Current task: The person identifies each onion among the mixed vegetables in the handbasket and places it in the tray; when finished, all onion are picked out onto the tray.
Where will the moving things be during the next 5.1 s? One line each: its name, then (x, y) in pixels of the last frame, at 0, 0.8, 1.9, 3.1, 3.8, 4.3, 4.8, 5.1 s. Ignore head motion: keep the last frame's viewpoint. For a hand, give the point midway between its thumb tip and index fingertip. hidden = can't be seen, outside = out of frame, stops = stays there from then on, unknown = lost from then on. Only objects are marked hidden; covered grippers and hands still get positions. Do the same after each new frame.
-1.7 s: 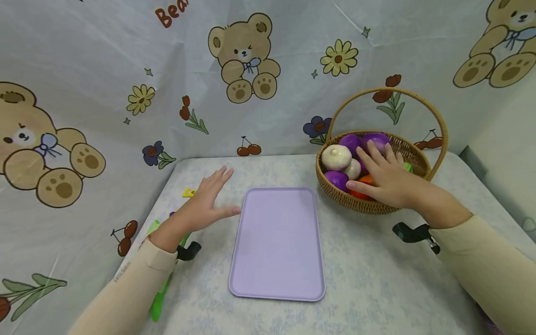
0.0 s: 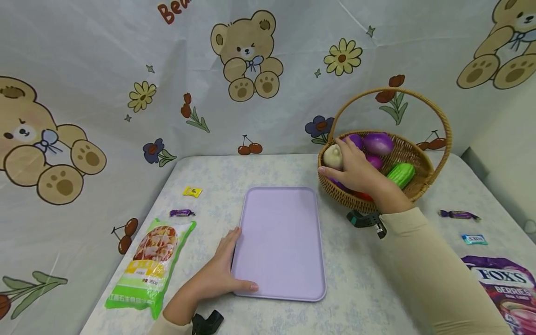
white onion: (333, 156) (333, 156) (338, 151) (318, 193) (300, 249) (301, 266) stops
right hand: (332, 152) (339, 154) (342, 149) (323, 198) (305, 253) (305, 270) (305, 271) (309, 257)

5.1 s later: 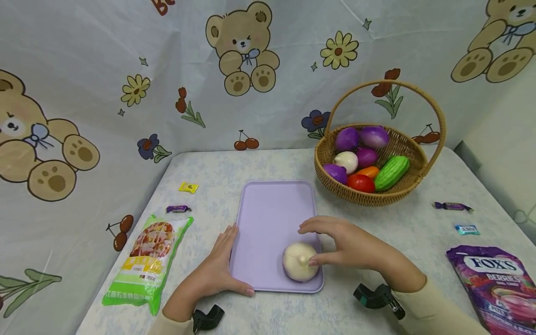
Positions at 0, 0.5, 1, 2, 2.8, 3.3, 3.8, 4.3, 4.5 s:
right hand: (307, 250) (314, 211) (319, 174) (335, 148) (332, 160) (333, 163) (333, 168) stops

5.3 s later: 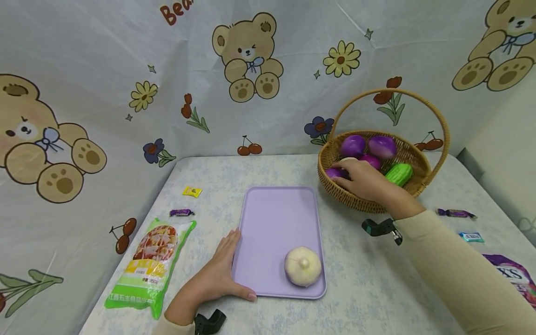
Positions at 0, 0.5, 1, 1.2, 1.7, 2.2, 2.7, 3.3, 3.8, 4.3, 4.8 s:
purple onion: (336, 174) (336, 169) (335, 163) (330, 164) (308, 192) (305, 212) (301, 225) (301, 230) (301, 232) stops
right hand: (336, 173) (337, 165) (337, 158) (331, 160) (309, 192) (303, 215) (298, 228) (297, 232) (298, 231) (297, 231) (298, 215)

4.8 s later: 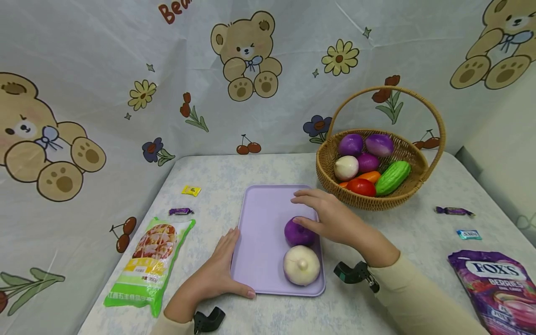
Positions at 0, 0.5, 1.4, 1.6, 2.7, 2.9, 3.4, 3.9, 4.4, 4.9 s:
purple onion: (379, 145) (379, 145) hidden hidden (375, 141) (377, 141) (374, 138) (351, 137) (305, 165) (295, 192)
right hand: (297, 213) (312, 179) (360, 124) (365, 121) (374, 140) (378, 140) (375, 135) (351, 135) (308, 166) (295, 196)

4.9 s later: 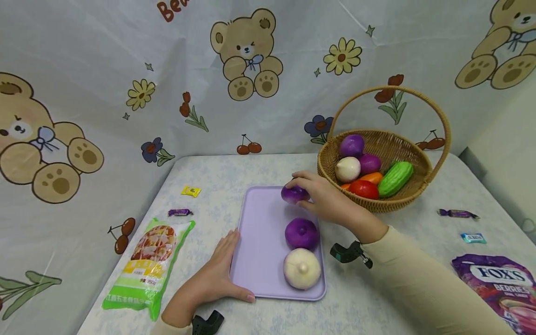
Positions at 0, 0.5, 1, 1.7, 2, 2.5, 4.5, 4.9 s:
purple onion: (296, 194) (296, 201) (300, 206) stops
right hand: (296, 197) (297, 205) (298, 209) (296, 205) (295, 199) (300, 178) (343, 152) (344, 162)

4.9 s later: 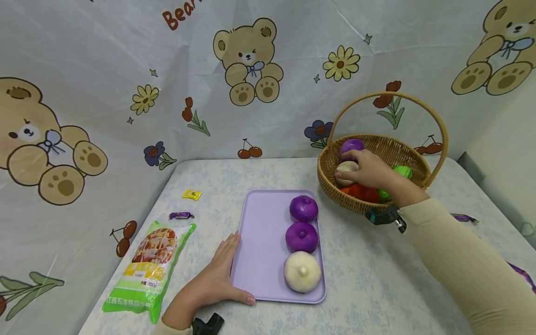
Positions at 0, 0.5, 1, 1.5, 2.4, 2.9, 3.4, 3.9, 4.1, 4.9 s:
white onion: (347, 172) (346, 172) (346, 172) (345, 172) (344, 170) (342, 158) (325, 158) (296, 180) (287, 187) (267, 207)
right hand: (343, 165) (346, 172) (349, 173) (347, 173) (345, 172) (343, 158) (329, 159) (300, 181) (289, 188) (268, 207)

